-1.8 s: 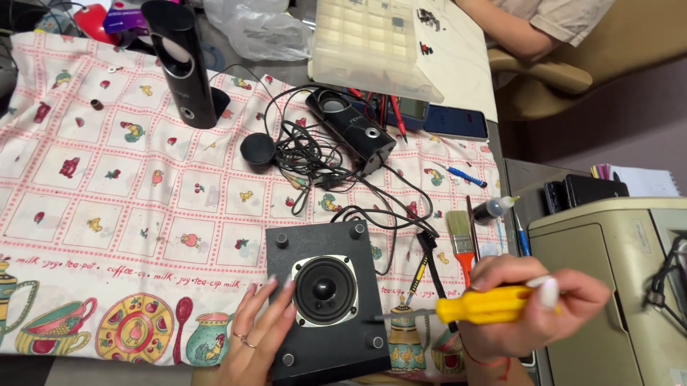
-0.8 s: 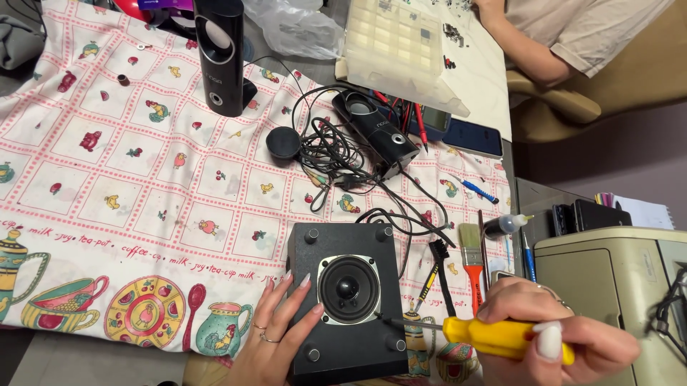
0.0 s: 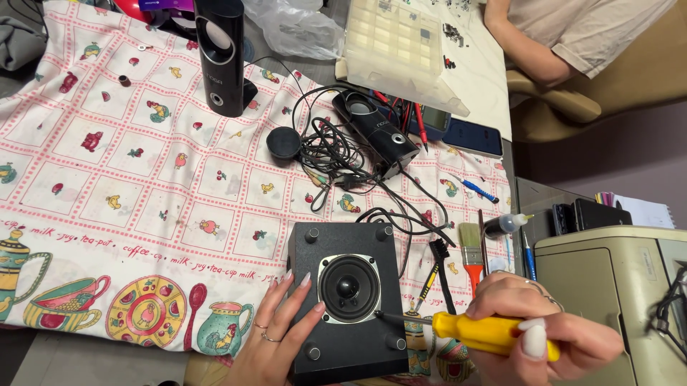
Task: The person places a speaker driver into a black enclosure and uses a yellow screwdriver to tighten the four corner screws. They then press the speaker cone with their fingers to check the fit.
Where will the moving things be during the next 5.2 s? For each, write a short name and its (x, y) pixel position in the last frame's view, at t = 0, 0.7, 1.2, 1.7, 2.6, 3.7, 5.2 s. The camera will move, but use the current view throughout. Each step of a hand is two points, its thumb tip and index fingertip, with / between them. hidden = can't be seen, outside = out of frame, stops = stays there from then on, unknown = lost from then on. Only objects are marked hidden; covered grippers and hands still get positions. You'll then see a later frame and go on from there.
yellow-handled screwdriver: (470, 330) (439, 319) (436, 314) (431, 301) (428, 306) (420, 306) (428, 310)
left hand: (321, 364)/(324, 307) (313, 340)/(325, 305) (311, 351)/(346, 304) (301, 349)/(344, 305) (303, 337)/(344, 305) (301, 334)/(343, 307) (328, 354)/(342, 308)
right hand: (527, 336)/(546, 335) (448, 355)/(460, 298) (452, 320)/(468, 304) (463, 313)/(436, 281) (468, 326)/(451, 316) (461, 320)/(456, 321) (473, 295)/(461, 303)

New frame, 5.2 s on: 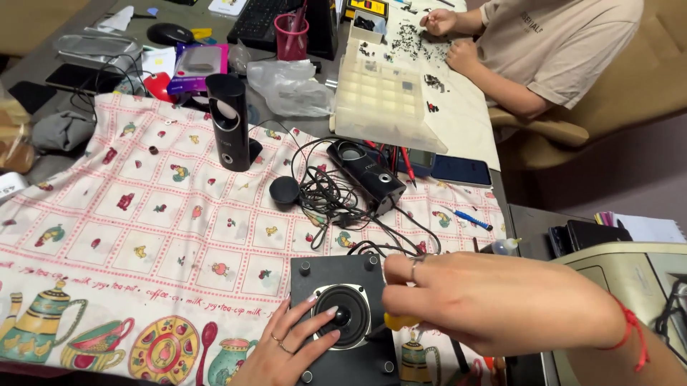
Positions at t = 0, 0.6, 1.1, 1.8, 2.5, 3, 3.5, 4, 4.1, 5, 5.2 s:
yellow-handled screwdriver: (395, 320) (403, 306) (396, 302) (387, 327) (396, 322) (390, 316) (384, 310) (386, 315) (385, 316) (406, 316) (389, 336)
left hand: (325, 377)/(338, 333) (327, 369)/(338, 331) (329, 373)/(339, 331) (326, 372)/(338, 332) (318, 357)/(338, 332) (321, 369)/(338, 332) outside/(338, 331) outside/(339, 331) outside/(339, 331) outside/(345, 291) outside/(333, 313)
right hand: (433, 304)/(421, 311) (382, 322)/(421, 302) (386, 317)/(413, 309) (456, 329)/(423, 337) (396, 331)/(419, 319) (452, 323)/(420, 337) (372, 311)/(401, 301) (443, 308)/(411, 314) (418, 310)/(406, 310) (439, 368)/(406, 333) (442, 358)/(415, 351)

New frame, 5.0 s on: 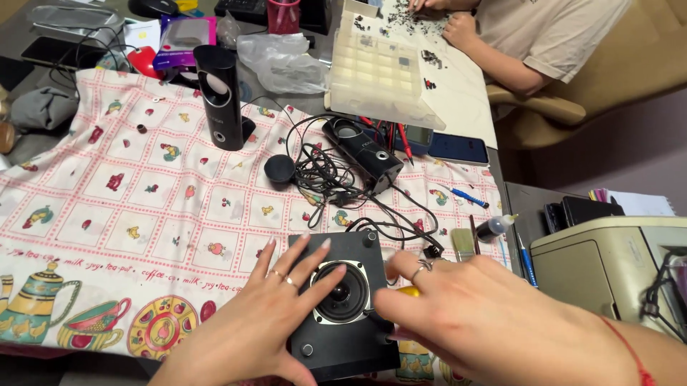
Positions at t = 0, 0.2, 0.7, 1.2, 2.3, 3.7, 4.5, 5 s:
yellow-handled screwdriver: (406, 294) (389, 314) (401, 303) (406, 302) (397, 302) (391, 309) (399, 312) (447, 277)
left hand: outside/(343, 271) outside/(332, 294) (282, 343)/(335, 307) (284, 347)/(335, 316) outside/(336, 315) stops
right hand: (439, 344)/(406, 310) (442, 334)/(415, 327) (423, 307)/(412, 303) (400, 322)/(424, 295) (405, 326)/(408, 293) (396, 319)/(413, 315) (393, 327)/(404, 313) (450, 267)/(471, 263)

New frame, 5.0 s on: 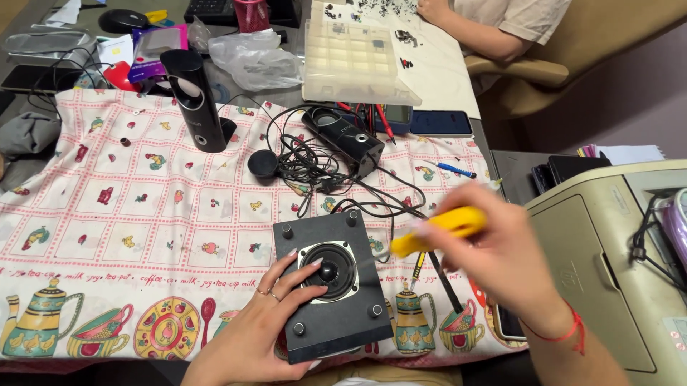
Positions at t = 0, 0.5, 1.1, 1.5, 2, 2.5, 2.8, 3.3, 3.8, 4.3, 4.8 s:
yellow-handled screwdriver: (421, 239) (457, 268) (424, 257) stops
right hand: (422, 230)/(442, 223) (474, 274)/(480, 273) (421, 284)/(420, 267) (421, 282)/(421, 270) (423, 283)/(421, 269) (422, 286)/(420, 273) (423, 286)/(425, 269) stops

